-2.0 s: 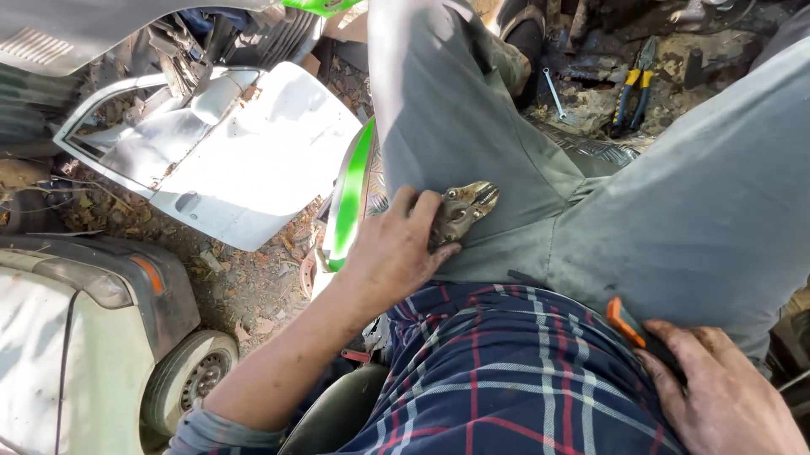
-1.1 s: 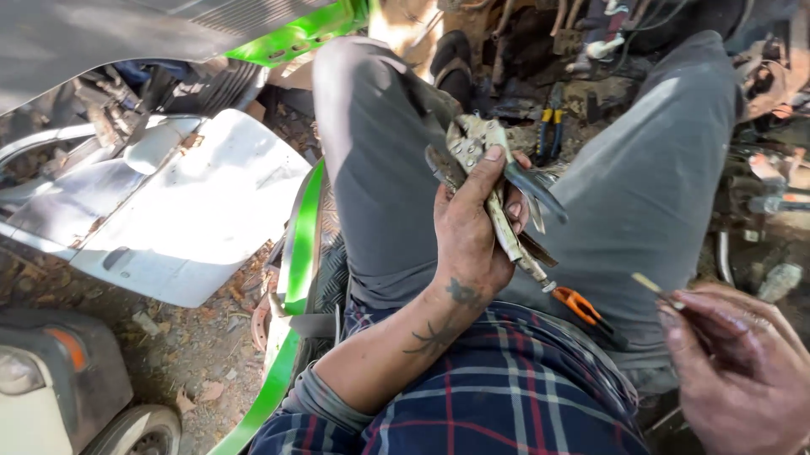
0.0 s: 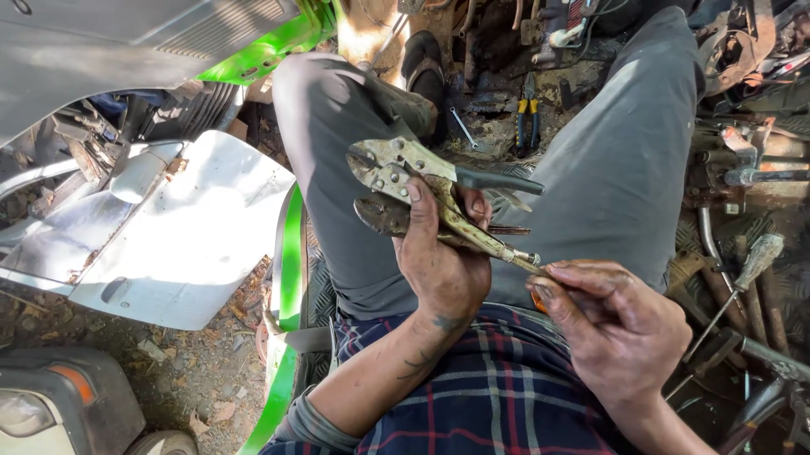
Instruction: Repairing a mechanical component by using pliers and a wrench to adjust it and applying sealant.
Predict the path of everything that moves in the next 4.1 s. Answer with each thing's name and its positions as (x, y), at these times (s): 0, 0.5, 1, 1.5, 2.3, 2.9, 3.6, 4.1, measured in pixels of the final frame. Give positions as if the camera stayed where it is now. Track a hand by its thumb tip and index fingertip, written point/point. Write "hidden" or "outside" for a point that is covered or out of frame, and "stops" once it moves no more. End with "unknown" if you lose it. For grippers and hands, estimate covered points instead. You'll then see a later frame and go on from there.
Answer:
silver locking pliers with black grip: (437, 190) (471, 189) (486, 198) (459, 199) (484, 201) (489, 196) (490, 187) (497, 187)
dark rusty locking pliers: (399, 220) (446, 220) (459, 223) (431, 225) (451, 224) (458, 221) stops
metal adjusting screw: (532, 268) (579, 251) (589, 263) (590, 265) (593, 277) (583, 264) (601, 253) (607, 255)
left hand: (413, 186)/(434, 181) (465, 203)/(466, 181) (482, 208)/(472, 180) (458, 201)/(415, 178) (475, 212)/(473, 186) (486, 206)/(476, 179) (486, 203)/(474, 180) (499, 206)/(490, 182)
right hand: (543, 293)/(558, 274) (614, 263)/(600, 259) (635, 249)/(590, 273) (603, 283)/(572, 254) (627, 287)/(627, 265) (602, 281)/(629, 258) (641, 262)/(653, 205) (645, 253)/(646, 211)

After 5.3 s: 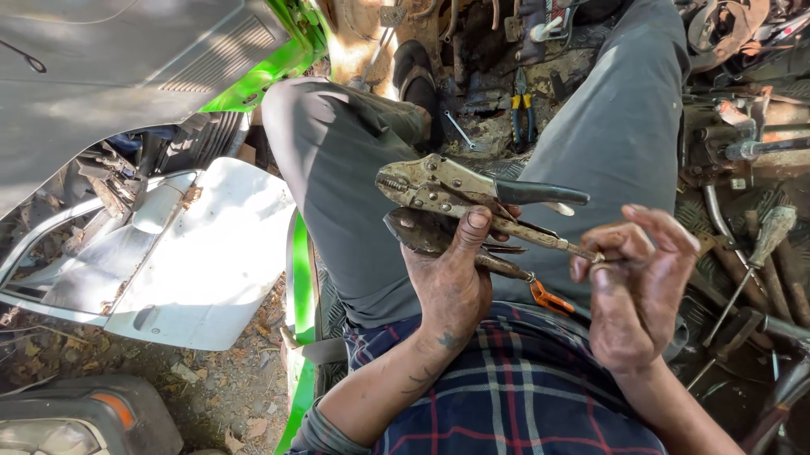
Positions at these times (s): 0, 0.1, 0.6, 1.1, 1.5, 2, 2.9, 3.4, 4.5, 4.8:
silver locking pliers with black grip: (468, 196) (468, 195) (470, 193) (469, 192) (467, 194) (470, 195) (469, 198) (467, 216) (478, 199) (476, 199)
metal adjusting screw: (585, 253) (583, 255) (581, 252) (580, 254) (584, 252) (580, 258) (584, 259) (596, 262) (583, 275) (582, 270)
left hand: (483, 216)/(468, 196) (483, 214)/(468, 194) (481, 213)/(466, 194) (479, 213)/(465, 194) (477, 215)/(458, 196) (476, 216)/(462, 197) (475, 220)/(459, 196) (465, 236)/(452, 192) (481, 215)/(467, 197) (478, 211)/(462, 193)
right hand: (599, 262)/(638, 209) (618, 251)/(635, 214) (599, 257)/(632, 224) (600, 259)/(634, 225) (616, 259)/(647, 209) (610, 257)/(641, 212) (612, 266)/(629, 216) (594, 277)/(613, 245) (611, 284)/(609, 235) (602, 279)/(611, 238)

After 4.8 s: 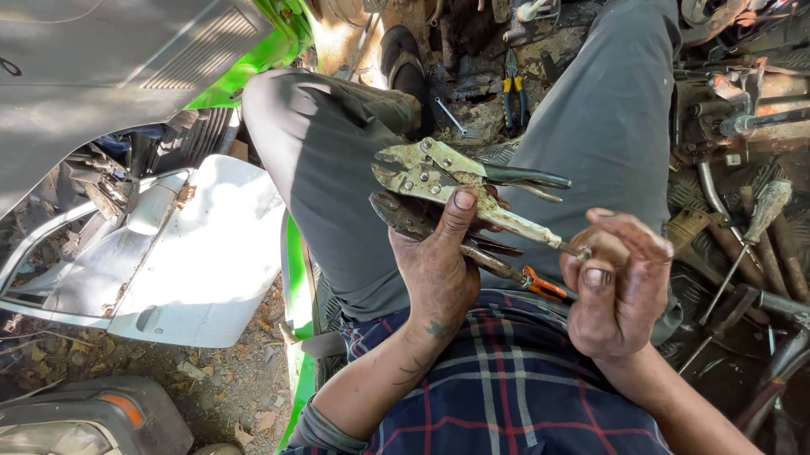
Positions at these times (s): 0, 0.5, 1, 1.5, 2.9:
silver locking pliers with black grip: (462, 183) (459, 183) (458, 182) (421, 170) (485, 187)
dark rusty locking pliers: (418, 224) (416, 226) (415, 229) (390, 220) (398, 208)
metal adjusting screw: (575, 252) (570, 248) (569, 239) (529, 216) hidden
orange and black utility knife: (549, 288) (549, 288) (549, 288) (535, 285) (562, 226)
left hand: (464, 196)/(448, 178) (467, 204)/(446, 179) (468, 209)/(439, 180) (429, 189)/(401, 166) (416, 178)/(413, 158)
right hand: (596, 261)/(604, 217) (594, 251)/(611, 206) (589, 236)/(600, 194) (551, 303)/(547, 270) (527, 263)/(605, 215)

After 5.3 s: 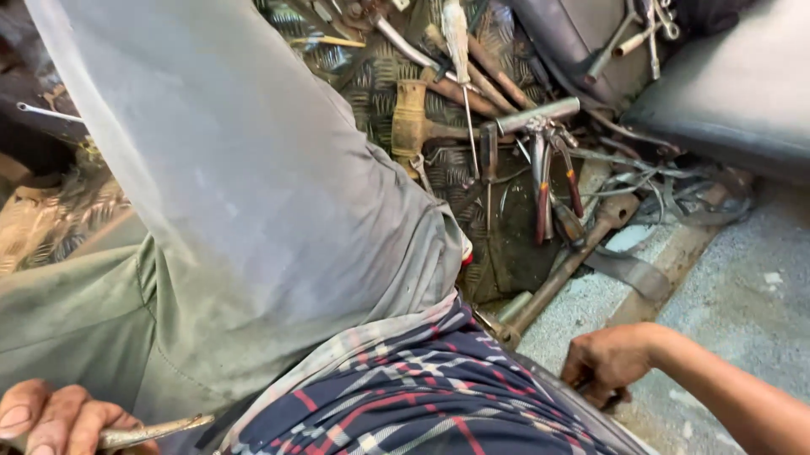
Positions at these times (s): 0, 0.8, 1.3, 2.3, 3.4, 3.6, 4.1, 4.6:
dark rusty locking pliers: (114, 437) (145, 399) (163, 378) (126, 391) (134, 105) (157, 111) (156, 120) (116, 201)
left hand: (3, 417)/(13, 422) outside/(38, 333) outside/(53, 371) (99, 434)/(135, 353) (142, 122)/(162, 117) (150, 142)/(150, 112) (147, 136)/(158, 123) (97, 124)/(113, 128)
right hand: (595, 411)/(584, 413) (497, 301)/(495, 286) (296, 400)/(263, 367) (248, 441)/(176, 379) (197, 205)/(201, 200) (174, 219)/(183, 208) (170, 260)/(173, 257) (138, 189)/(125, 200)

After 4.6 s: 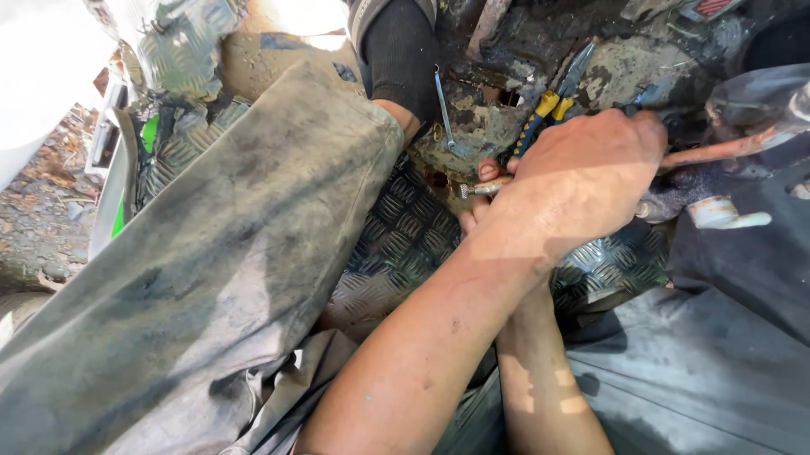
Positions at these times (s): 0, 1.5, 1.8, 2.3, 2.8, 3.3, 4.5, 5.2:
dark rusty locking pliers: (496, 186) (494, 171) (481, 174) (566, 185) (600, 160) (634, 194) (631, 163) (622, 157)
left hand: (633, 169)/(616, 169) (651, 178)/(630, 187) (644, 157)/(632, 156) (603, 100)/(561, 91) (601, 108)/(580, 82) (547, 201)/(515, 189) (533, 155)/(523, 162) (524, 145)/(524, 167)
right hand: (507, 182)/(482, 173) (614, 133)/(621, 153) (526, 181)/(506, 159) (573, 179)/(549, 187) (567, 147)/(537, 119) (617, 157)/(598, 176) (630, 134)/(605, 160) (636, 131)/(606, 157)

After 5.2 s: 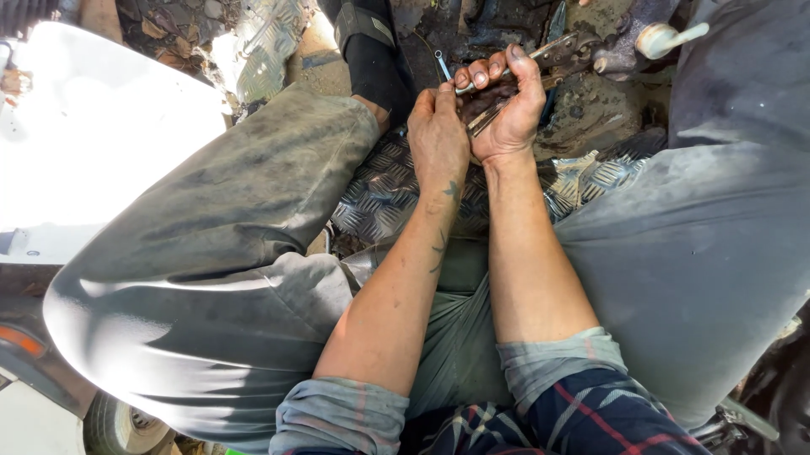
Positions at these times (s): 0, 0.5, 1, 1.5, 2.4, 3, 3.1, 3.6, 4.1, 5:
dark rusty locking pliers: (519, 76) (519, 74) (527, 78) (546, 76) (534, 65) (526, 79) (520, 80) (509, 90) (516, 98) (537, 102)
left hand: (442, 87)/(458, 110) (446, 86)/(441, 91) (545, 54)/(517, 86) (538, 69)/(503, 81) (435, 50)/(438, 68) (443, 83)/(452, 107) (441, 83)/(450, 106) (436, 82)/(452, 107) (455, 69)/(438, 90) (540, 122)/(526, 110)
right hand: (516, 52)/(503, 77) (523, 49)/(505, 72) (523, 56)/(502, 68) (530, 61)/(495, 52) (511, 58)/(501, 62) (548, 61)/(503, 75) (544, 62)/(503, 75) (532, 69)/(502, 78) (532, 78)/(509, 82) (530, 88)/(504, 63)

